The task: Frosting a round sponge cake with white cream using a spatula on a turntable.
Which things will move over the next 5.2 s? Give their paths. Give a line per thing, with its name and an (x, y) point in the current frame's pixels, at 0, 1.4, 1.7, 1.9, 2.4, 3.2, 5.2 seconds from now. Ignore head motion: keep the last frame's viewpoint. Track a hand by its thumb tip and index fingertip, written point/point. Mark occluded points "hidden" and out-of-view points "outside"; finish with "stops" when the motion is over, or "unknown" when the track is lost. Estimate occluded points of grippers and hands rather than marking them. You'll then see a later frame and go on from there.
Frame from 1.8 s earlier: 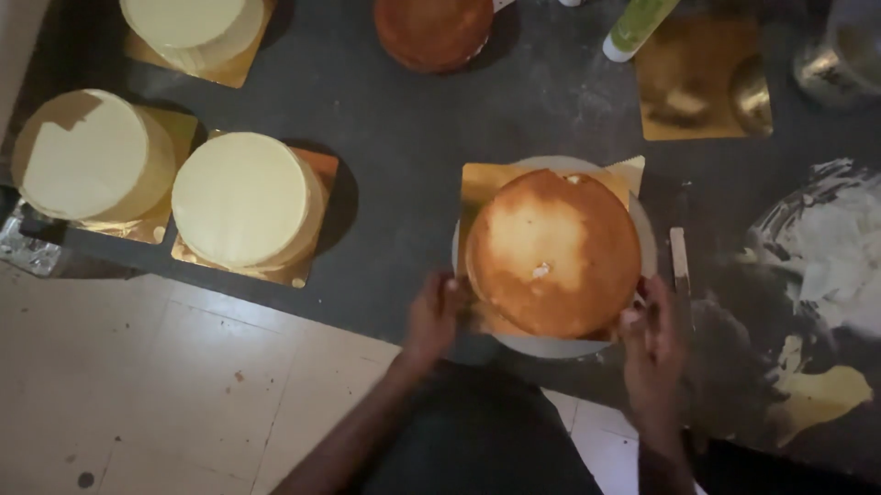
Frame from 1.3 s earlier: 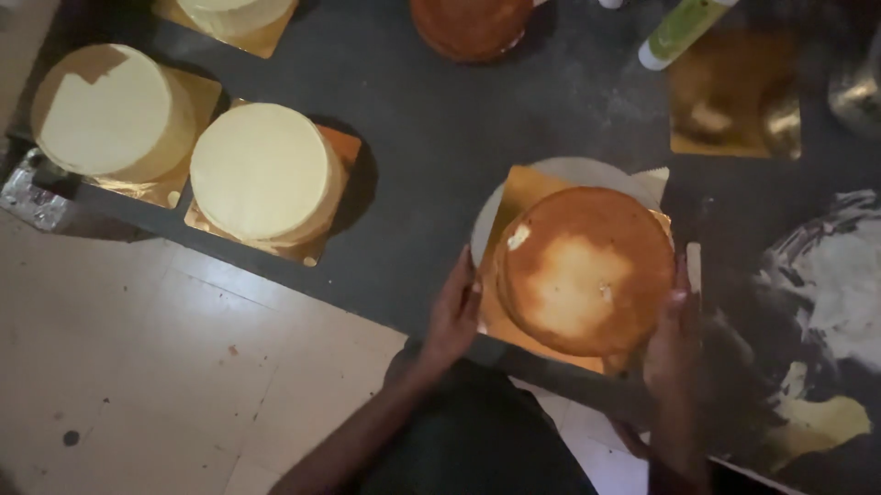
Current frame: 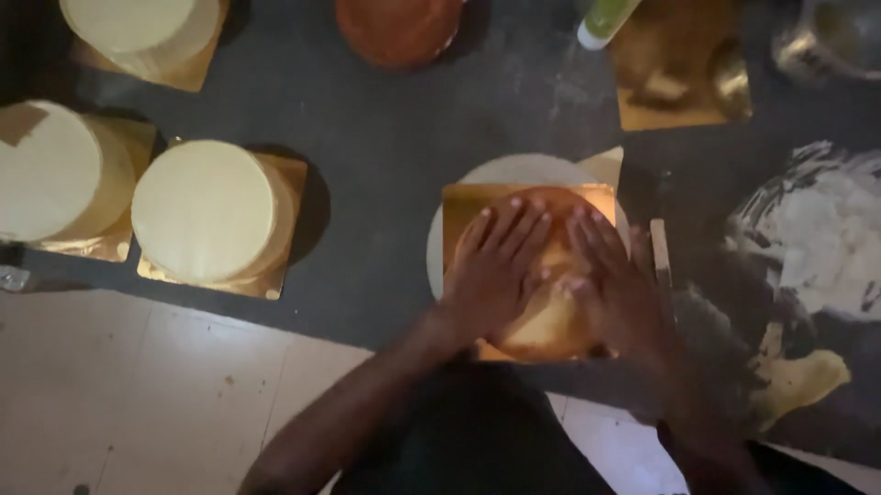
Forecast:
round sponge cake on gold board: (537, 272) (516, 158) (542, 163) (591, 144) (598, 159) stops
round grey cake turntable: (529, 254) (504, 154) (525, 160) (569, 139) (564, 163) stops
long metal icing spatula: (663, 275) (678, 324) (670, 337) (755, 353) (821, 425) (771, 382) hidden
left hand: (546, 269)/(543, 217) (396, 164)/(427, 161) (420, 164)/(445, 160) (457, 140)/(482, 132) (395, 211)/(412, 204) (336, 436)/(334, 415) (433, 323)/(431, 284)
right hand: (567, 280)/(575, 220) (683, 406)/(696, 396) (682, 438)/(696, 417) (703, 440)/(721, 422) (778, 491)/(797, 468) (722, 450)/(715, 448) unknown

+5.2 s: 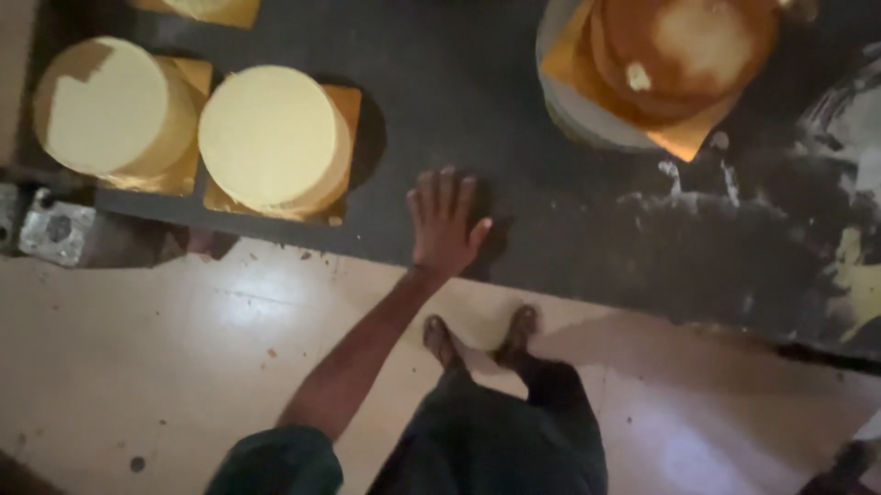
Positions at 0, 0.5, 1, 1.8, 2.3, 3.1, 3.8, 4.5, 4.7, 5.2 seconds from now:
round sponge cake on gold board: (680, 41) (680, 41) (680, 41) (617, 27) (564, 57) (602, 60) (649, 93) (654, 80) (627, 65) (551, 19)
round grey cake turntable: (636, 58) (636, 58) (636, 58) (585, 49) (537, 78) (567, 89) (606, 123) (613, 107) (587, 94) (523, 47)
long metal icing spatula: hidden hidden outside (806, 295) (761, 270) (758, 300) (855, 298) (638, 272) (751, 231) (649, 254)
left hand: (502, 248)/(498, 210) (435, 466)/(423, 448) unknown

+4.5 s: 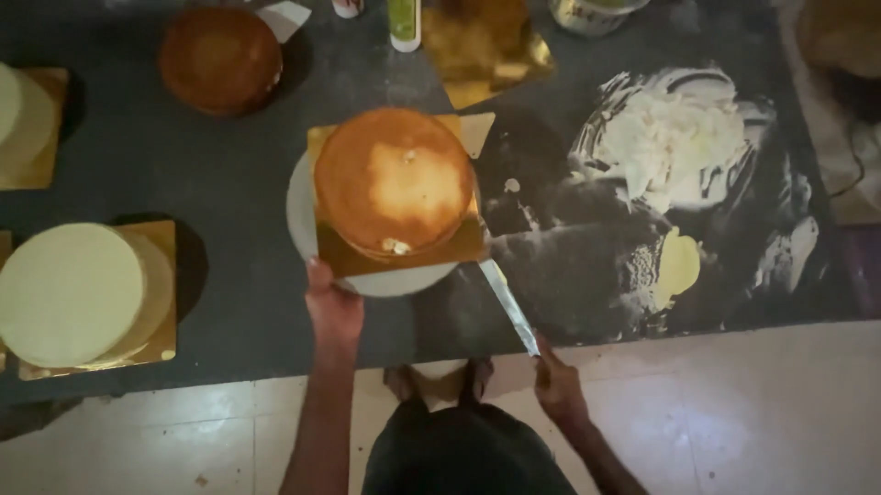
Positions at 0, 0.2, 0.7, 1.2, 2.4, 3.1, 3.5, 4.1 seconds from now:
round sponge cake on gold board: (394, 183) (374, 171) (318, 137) (321, 156) (226, 195) (201, 242) (356, 203) (370, 176)
round grey cake turntable: (383, 205) (363, 195) (312, 160) (312, 178) (232, 225) (207, 266) (348, 225) (357, 201)
long metal icing spatula: (513, 311) (590, 249) (518, 291) (597, 300) (414, 257) (455, 211) (592, 262) (536, 315)
left hand: (312, 261)/(327, 236) (291, 241)/(307, 220) (239, 206)/(255, 189) (219, 225)/(245, 203) (131, 328)/(135, 287) (172, 379)/(175, 338) (310, 288)/(325, 268) (322, 277)/(337, 259)
right hand: (565, 352)/(564, 333) (591, 305)/(592, 292) (560, 364)/(549, 346) (590, 386)/(587, 351) (461, 304)/(448, 276) (485, 294)/(482, 267) (613, 358)/(617, 326) (571, 378)/(570, 352)

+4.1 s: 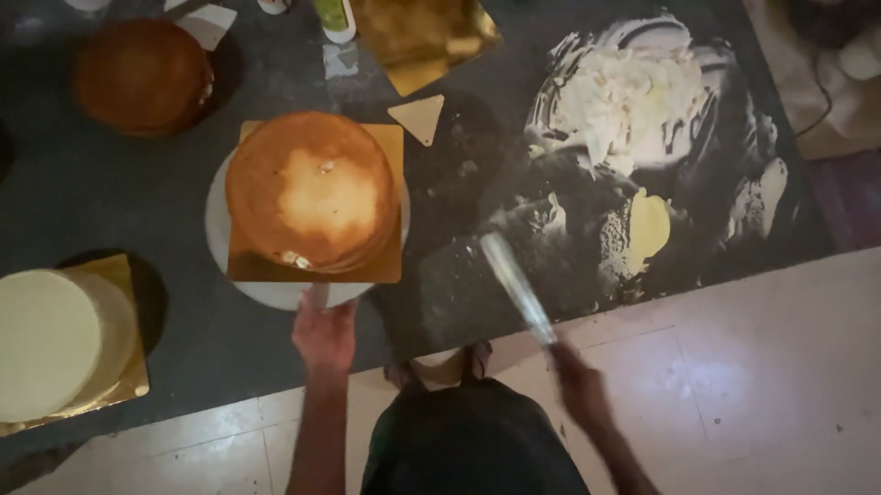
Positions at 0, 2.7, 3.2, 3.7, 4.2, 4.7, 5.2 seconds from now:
round sponge cake on gold board: (311, 190) (321, 201) (321, 201) (321, 201) (321, 201) (321, 201) (335, 221)
round grey cake turntable: (307, 216) (339, 230) (339, 230) (339, 230) (339, 230) (339, 230) (350, 222)
long metal icing spatula: (526, 300) (608, 313) (641, 338) (694, 264) (491, 226) (511, 266) (401, 221)
right hand: (568, 359)/(563, 332) (584, 438)/(604, 407) (633, 421)/(645, 400) (708, 336)/(704, 329) (531, 308)/(532, 279) (533, 357)/(524, 321) (474, 280)/(449, 250)

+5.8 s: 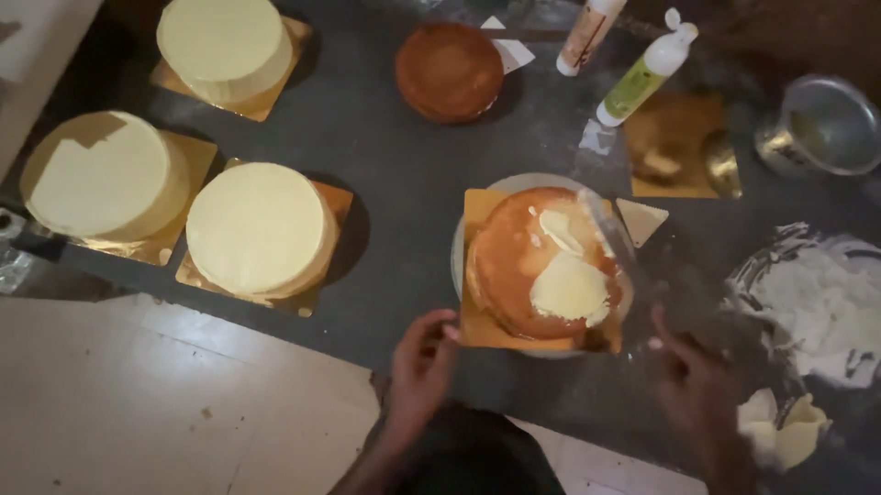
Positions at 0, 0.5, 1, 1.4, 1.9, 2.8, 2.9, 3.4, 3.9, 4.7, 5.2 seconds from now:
round sponge cake on gold board: (545, 263) (544, 265) (544, 265) (544, 265) (546, 264) (550, 250) (540, 241) (508, 226) (528, 247) (528, 255) (526, 262)
round grey cake turntable: (542, 265) (539, 262) (539, 262) (539, 262) (536, 256) (543, 271) (537, 260) (512, 248) (532, 269) (521, 257) (514, 260)
long metal icing spatula: (622, 258) (580, 300) (555, 319) (552, 306) (540, 415) (691, 434) (735, 426) (749, 455) (601, 330) (572, 307) (565, 312)
right hand: (655, 346)/(655, 311) (602, 428)/(591, 402) (586, 426)/(586, 387) (593, 395)/(586, 366) outside/(570, 469) outside outside outside (637, 425)/(637, 389) (598, 408)/(593, 366) (598, 406)/(594, 373)

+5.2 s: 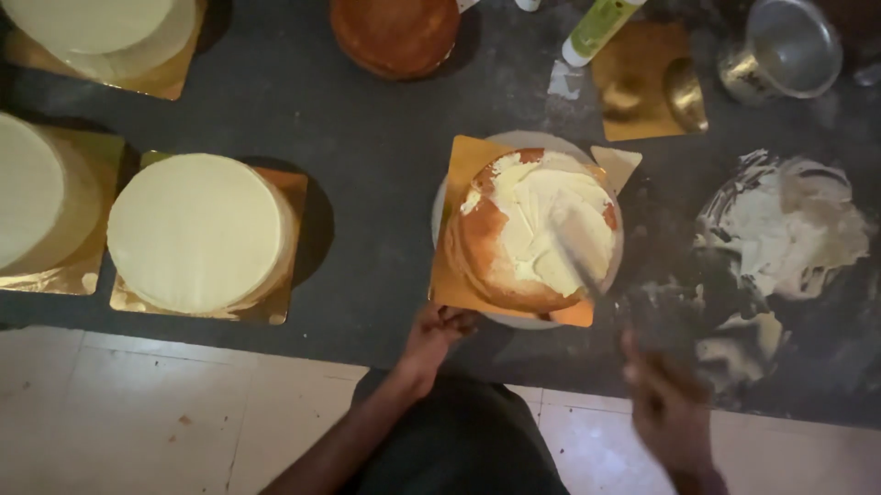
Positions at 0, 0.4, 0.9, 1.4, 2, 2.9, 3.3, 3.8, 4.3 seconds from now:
round sponge cake on gold board: (534, 228) (533, 224) (542, 227) (549, 227) (554, 229) (566, 222) (566, 215) (556, 201) (546, 208)
long metal icing spatula: (586, 278) (567, 298) (630, 284) (566, 331) (614, 266) (575, 342) (566, 322) (629, 316) (588, 268)
left hand: (460, 321)/(465, 300) (456, 321)/(464, 298) (460, 331)/(473, 308) (475, 332)/(490, 313) (480, 338)/(499, 319) (460, 302)/(475, 290) (460, 319)/(478, 307) (449, 303)/(461, 281) (444, 285)/(456, 265)
right hand: (633, 368)/(626, 337) (628, 370)/(619, 335) (647, 389)/(647, 359) (622, 411)/(617, 373) (611, 373)/(615, 342) (599, 424)/(606, 390) (624, 405)/(620, 369) (630, 386)/(637, 354) (598, 382)/(605, 344)

